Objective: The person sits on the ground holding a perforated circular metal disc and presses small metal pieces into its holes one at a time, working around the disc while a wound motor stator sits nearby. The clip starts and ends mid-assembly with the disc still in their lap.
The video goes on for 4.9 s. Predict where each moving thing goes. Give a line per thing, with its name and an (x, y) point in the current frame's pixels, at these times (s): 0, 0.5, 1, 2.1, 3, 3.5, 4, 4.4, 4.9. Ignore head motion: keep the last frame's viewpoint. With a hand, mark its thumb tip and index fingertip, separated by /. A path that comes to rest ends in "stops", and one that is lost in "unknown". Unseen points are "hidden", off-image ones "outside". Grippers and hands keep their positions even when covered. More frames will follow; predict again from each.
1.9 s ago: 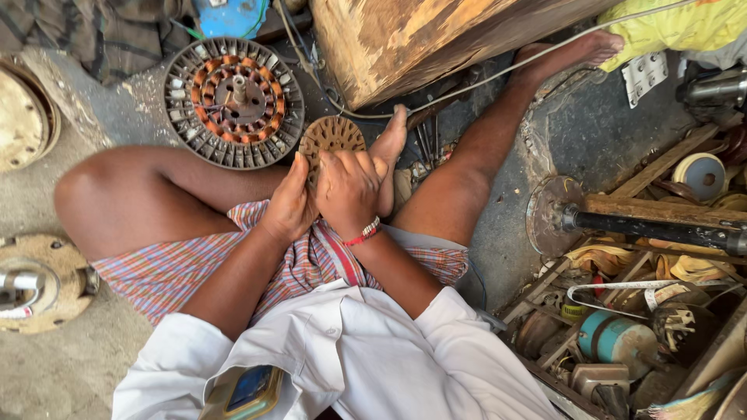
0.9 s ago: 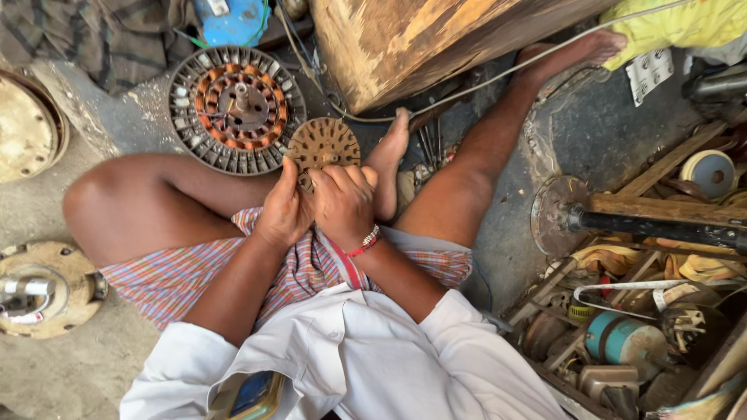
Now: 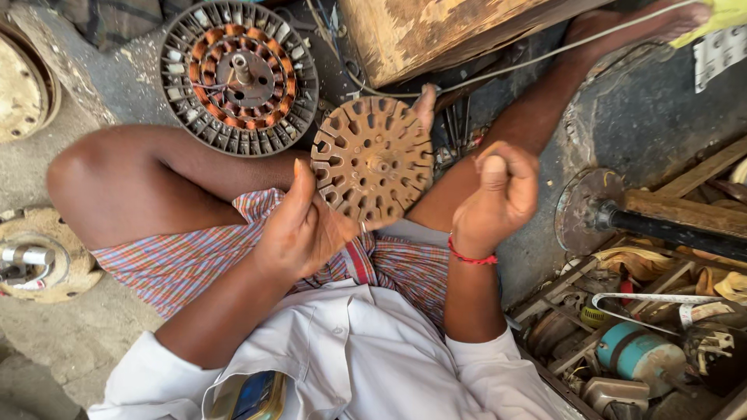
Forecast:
rusty slotted metal disc: (372, 160) (375, 177) (335, 155) (336, 151) (336, 149) (334, 147) (335, 142) stops
small piece of brown sandpaper: hidden (491, 157) (397, 166) hidden hidden hidden hidden hidden hidden
left hand: (299, 161)/(372, 140) (290, 184)/(364, 162) (284, 152)/(334, 135) (285, 142)/(336, 136) (289, 140)/(336, 134) (290, 142)/(332, 136) (289, 140)/(332, 132) (287, 141)/(330, 133) (288, 139)/(325, 129)
right hand: (491, 159)/(497, 150) (492, 167)/(495, 159) (407, 168)/(401, 157) (356, 181)/(343, 170) (349, 183)/(337, 167) (336, 181)/(323, 168) (335, 184)/(322, 171) (333, 184)/(320, 173) (340, 170)/(327, 156)

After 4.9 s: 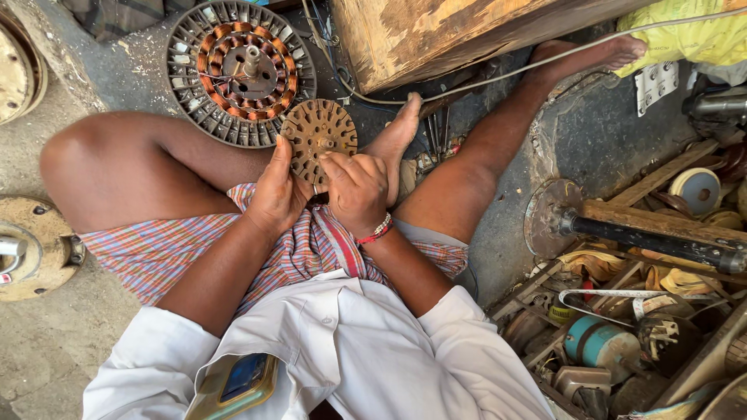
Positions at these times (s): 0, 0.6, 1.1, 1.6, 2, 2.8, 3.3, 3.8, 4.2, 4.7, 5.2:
left hand: (278, 138)/(314, 131) (282, 138)/(311, 124) (292, 141)/(316, 127) (289, 144)/(311, 128) (286, 143)/(308, 126) (274, 139)/(311, 124) (276, 142)/(318, 132) (283, 144)/(313, 130) stops
right hand: (329, 169)/(318, 155) (324, 160)/(319, 144) (322, 157)/(316, 137) (324, 157)/(316, 136) (320, 159)/(313, 138) (323, 166)/(313, 150) (328, 173)/(319, 162) (325, 172)/(316, 156) (325, 171)/(316, 157) (320, 159)/(313, 144) (320, 165)/(312, 149)

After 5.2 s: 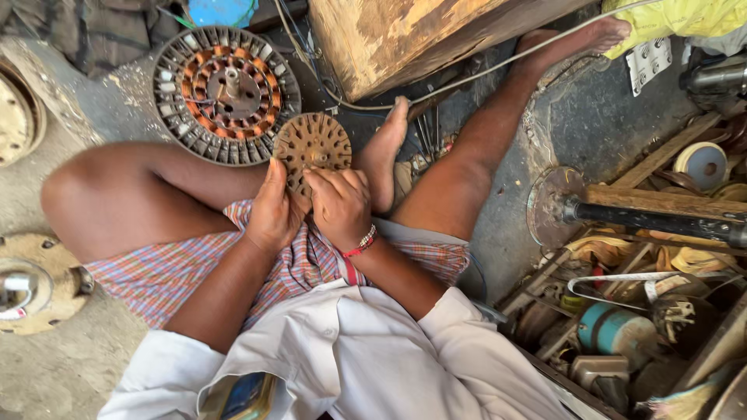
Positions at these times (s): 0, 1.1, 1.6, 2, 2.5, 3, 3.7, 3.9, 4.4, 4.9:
rusty slotted metal disc: (312, 153) (319, 157) (312, 156) (314, 159) (314, 153) (316, 159) (319, 158) (321, 155) (323, 171) (324, 169)
left hand: (275, 159)/(302, 143) (274, 161)/(306, 145) (272, 162)/(304, 147) (272, 162)/(303, 147) (270, 159)/(313, 150) (274, 162)/(316, 157) (274, 164)/(318, 160) (276, 161)/(315, 155) stops
right hand: (314, 175)/(304, 161) (328, 186)/(318, 174) (321, 192)/(310, 178) (323, 191)/(313, 182) (314, 191)/(303, 178) (306, 191)/(294, 175) (302, 192)/(294, 175) (306, 177)/(296, 162) (336, 163)/(326, 154) (324, 163)/(314, 155)

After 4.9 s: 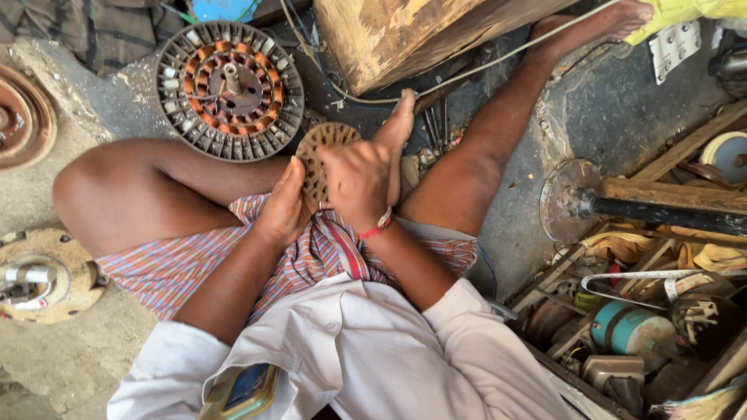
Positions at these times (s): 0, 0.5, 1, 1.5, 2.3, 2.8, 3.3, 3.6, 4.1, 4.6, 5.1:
rusty slotted metal disc: (330, 163) (334, 168) (335, 168) (334, 168) (333, 173) (331, 175) (345, 165) (362, 179) (352, 185) (335, 174) (325, 161)
small piece of brown sandpaper: hidden (367, 146) (364, 141) (363, 153) hidden hidden hidden (464, 151) (417, 155) (379, 158) (370, 159)
left hand: (293, 157)/(322, 146) (287, 156)/(325, 152) (289, 158)/(327, 155) (288, 156)/(328, 154) (290, 151)/(330, 155) (292, 151)/(331, 159) (278, 152)/(338, 146) (273, 173)/(344, 152) (279, 172)/(336, 163) (302, 142)/(333, 150) (299, 161)/(312, 152)
right hand: (329, 158)/(319, 150) (357, 147)/(355, 136) (360, 146)/(356, 134) (352, 157)/(356, 149) (359, 182)/(347, 171) (354, 185)/(345, 170) (439, 150)/(439, 145) (464, 159)/(468, 151) (439, 172)/(433, 161) (385, 162)/(383, 156) (374, 162)/(372, 156)

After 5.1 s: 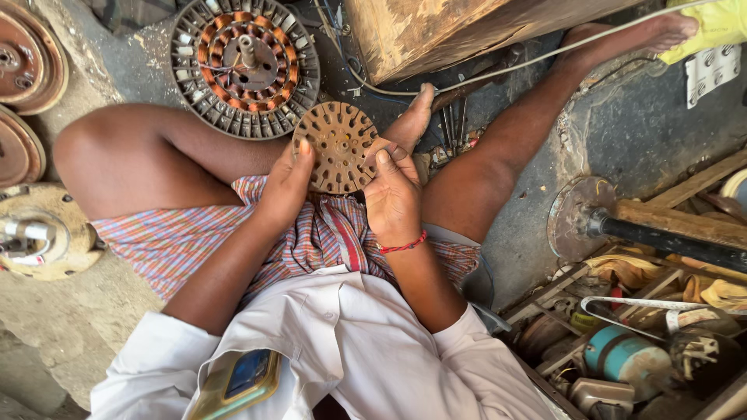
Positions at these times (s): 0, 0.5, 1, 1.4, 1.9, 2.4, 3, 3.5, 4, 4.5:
rusty slotted metal disc: (335, 148) (329, 144) (342, 143) (349, 145) (349, 143) (347, 141) (343, 145) (341, 149) (340, 145) (352, 136)
small piece of brown sandpaper: (381, 152) (362, 161) hidden hidden hidden hidden hidden hidden hidden hidden
left hand: (309, 145)/(324, 137) (285, 124)/(329, 120) (301, 120)/(342, 121) (311, 121)/(349, 120) (310, 119)/(348, 118) (308, 118)/(346, 119) (304, 117)/(342, 120) (301, 116)/(338, 118) (300, 111)/(338, 115) (317, 96)/(355, 101)
right hand: (384, 155)/(383, 149) (366, 166)/(365, 156) (362, 156)/(356, 148) (371, 158)/(364, 149) (371, 155)/(360, 149) (370, 156)/(357, 146) (359, 164)/(348, 154) (362, 160)/(352, 150) (358, 164)/(344, 153) (377, 144)/(367, 142)

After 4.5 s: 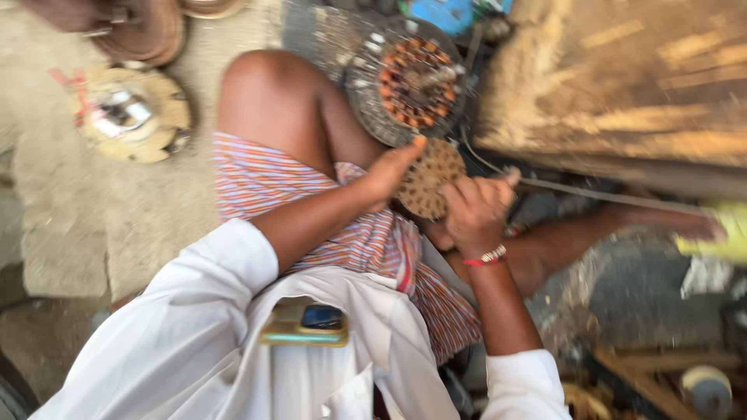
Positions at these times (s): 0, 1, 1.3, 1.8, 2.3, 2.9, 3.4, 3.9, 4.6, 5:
rusty slotted metal disc: (430, 177) (431, 176) (432, 175) (419, 182) (413, 183) stops
left hand: (424, 132)/(447, 152) (429, 129)/(450, 151) (428, 129)/(448, 149) (411, 140)/(429, 155) (401, 137)/(424, 155) stops
right hand: (446, 196)/(439, 190) (440, 194)/(437, 191) (440, 190)/(437, 187) (429, 205)/(425, 199) (424, 205)/(419, 193) (427, 198)/(422, 193) (419, 206)/(415, 194) (423, 201)/(420, 191) stops

